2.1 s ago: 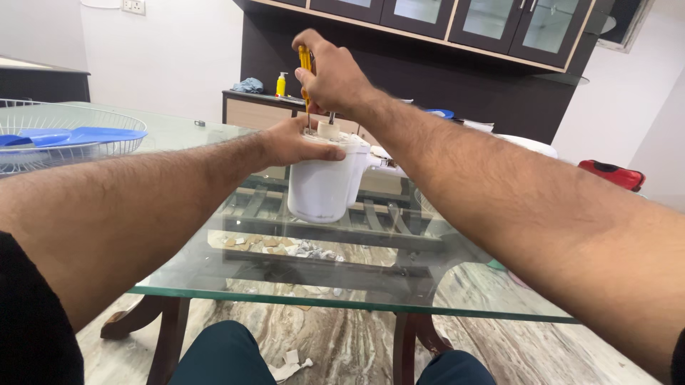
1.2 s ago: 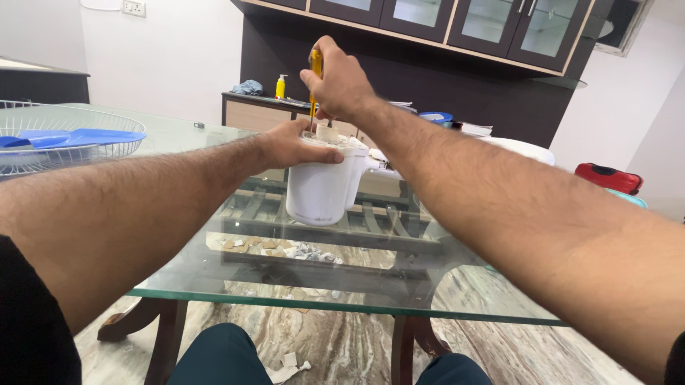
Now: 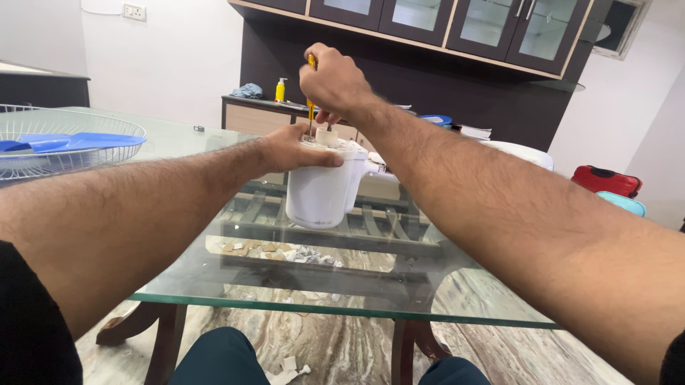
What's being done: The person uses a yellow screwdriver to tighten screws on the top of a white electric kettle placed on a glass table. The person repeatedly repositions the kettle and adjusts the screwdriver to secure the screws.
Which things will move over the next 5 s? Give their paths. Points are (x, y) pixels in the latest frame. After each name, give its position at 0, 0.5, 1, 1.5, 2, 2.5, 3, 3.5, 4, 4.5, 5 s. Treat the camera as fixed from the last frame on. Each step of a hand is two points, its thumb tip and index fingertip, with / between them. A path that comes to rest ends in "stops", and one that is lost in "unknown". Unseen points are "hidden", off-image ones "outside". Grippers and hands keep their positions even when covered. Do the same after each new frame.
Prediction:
right hand: (311, 72)/(312, 55) (309, 76)/(314, 57) (307, 74)/(308, 64) (303, 81)/(310, 68) (309, 80)/(307, 55) (319, 75)/(315, 62) (308, 76)/(311, 68) (324, 76)/(315, 63) (306, 74)/(307, 65) (309, 77)/(310, 62) (310, 83)/(312, 65)

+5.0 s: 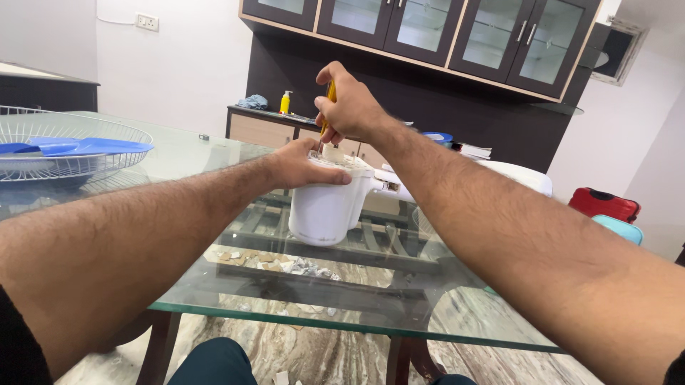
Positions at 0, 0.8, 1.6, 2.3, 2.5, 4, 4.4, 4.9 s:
yellow screwdriver: (326, 111) (321, 110) (331, 112) (333, 113) (338, 120) (388, 229) (387, 227) (471, 249)
left hand: (346, 179)/(320, 155) (345, 179)/(319, 152) (345, 178)/(321, 154) (345, 179)/(320, 156) (345, 179)/(320, 155) (362, 144)/(334, 142) (341, 132)/(335, 148) (338, 132)/(330, 141)
right hand: (320, 99)/(324, 82) (310, 95)/(315, 80) (321, 97)/(331, 81) (326, 98)/(329, 95) (334, 106)/(340, 108) (384, 236)/(390, 229) (386, 235)/(389, 225) (481, 267)/(483, 257)

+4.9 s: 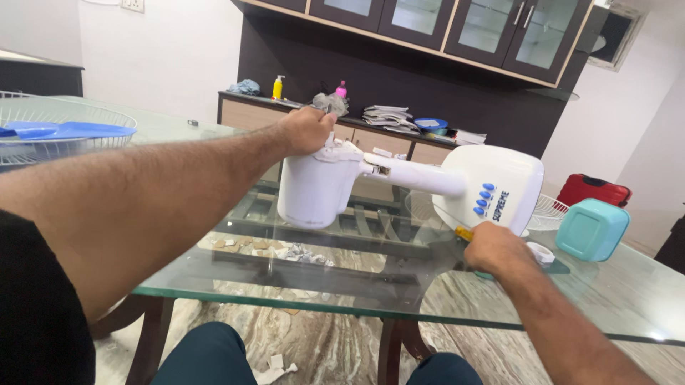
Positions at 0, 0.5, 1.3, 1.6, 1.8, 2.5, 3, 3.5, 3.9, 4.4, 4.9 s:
yellow screwdriver: (466, 233) (459, 242) (459, 258) (473, 245) (454, 243) (456, 199) (387, 190) (382, 203) (382, 218) (417, 167) (410, 208)
left hand: (333, 114)/(325, 124) (333, 113)/(327, 125) (331, 114)/(324, 125) (331, 114)/(325, 125) (330, 115)/(324, 124) (346, 114)/(339, 127) (353, 115)/(343, 132) (357, 125)/(343, 139) (365, 135)/(354, 148) (366, 143)/(354, 148) (360, 137)/(349, 151)
right hand: (475, 251)/(477, 241) (475, 260)/(479, 254) (471, 271)/(452, 255) (462, 255)/(463, 246) (445, 254)/(451, 253) (438, 200)/(439, 208) (368, 181)/(373, 183) (364, 195)/(367, 180) (366, 212)/(369, 192) (395, 175)/(393, 178) (400, 216)/(404, 214)

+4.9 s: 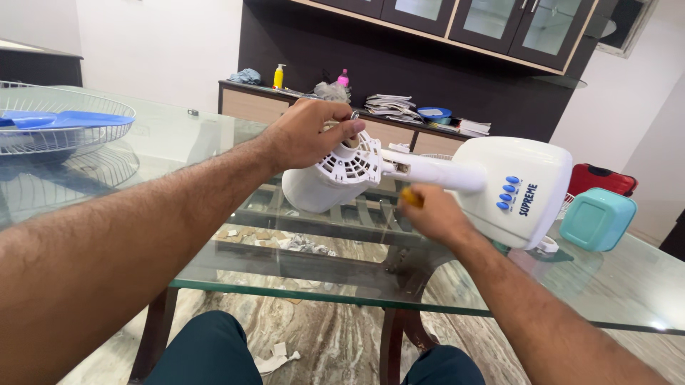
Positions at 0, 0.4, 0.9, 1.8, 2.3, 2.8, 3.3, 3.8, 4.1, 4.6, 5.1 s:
yellow screwdriver: (412, 198) (369, 132) (369, 144) (375, 109) (377, 110) (378, 109) (380, 103) (378, 106) (386, 103) stops
white table fan body (kettle-like motor housing with stand): (333, 174) (330, 176) (333, 166) (336, 175) (334, 176) (334, 177) (341, 180) (340, 184) stops
left hand: (361, 125)/(350, 140) (353, 127)/(350, 112) (332, 199)/(340, 116) (342, 152)/(338, 114) (345, 150)/(348, 126) (355, 143)/(353, 116) (351, 111)/(348, 119) (354, 124)/(343, 129) (359, 123)/(349, 132) (344, 119)/(350, 117) (356, 116)/(356, 113)
right hand: (402, 206)/(406, 204) (341, 130)/(341, 120) (343, 134)/(344, 135) (353, 99)/(350, 115) (356, 97)/(353, 113) (358, 96)/(356, 112) (360, 96)/(358, 113) (357, 101)/(359, 118) (366, 99)/(361, 117) (368, 95)/(365, 113) (366, 96)/(365, 119)

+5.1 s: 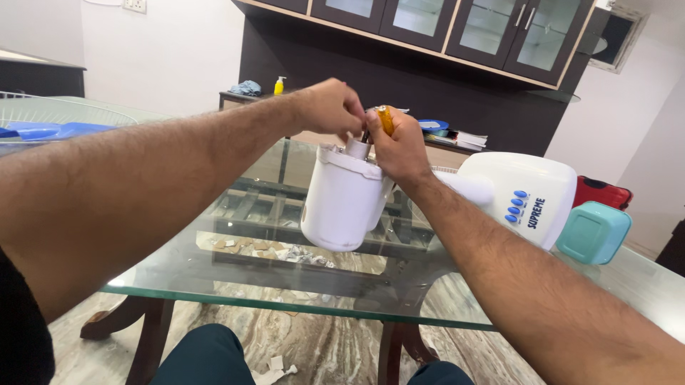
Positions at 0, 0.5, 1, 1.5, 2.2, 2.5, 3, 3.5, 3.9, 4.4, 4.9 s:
yellow screwdriver: (386, 121) (390, 123) (322, 65) (309, 83) (295, 103) (295, 98) (321, 88) (344, 93) (339, 93) (346, 95) (349, 95)
left hand: (358, 130)/(358, 127) (386, 115)/(378, 114) (321, 13)/(313, 37) (317, 70)/(318, 90) (292, 79)/(299, 102) (297, 87)/(296, 95) (321, 78)/(324, 89) (349, 90)/(346, 100) (344, 85)/(342, 94) (351, 91)/(347, 98) (353, 92)/(348, 101)

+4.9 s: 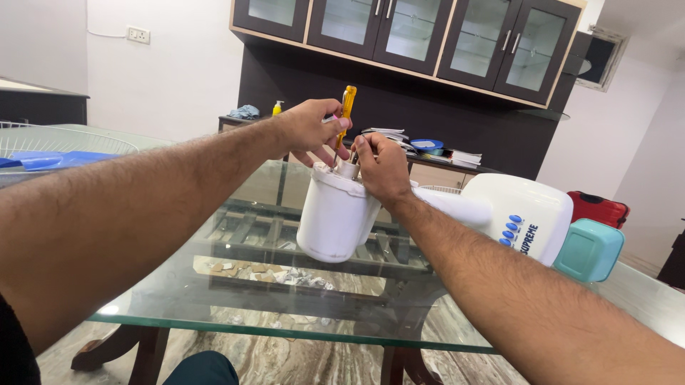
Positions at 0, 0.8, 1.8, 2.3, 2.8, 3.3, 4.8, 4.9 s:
left hand: (348, 120)/(343, 128) (348, 119)/(343, 127) (346, 119)/(342, 127) (346, 120)/(343, 127) (346, 121)/(343, 128) (345, 119)/(342, 131) (344, 115)/(351, 77) (343, 121)/(350, 82)

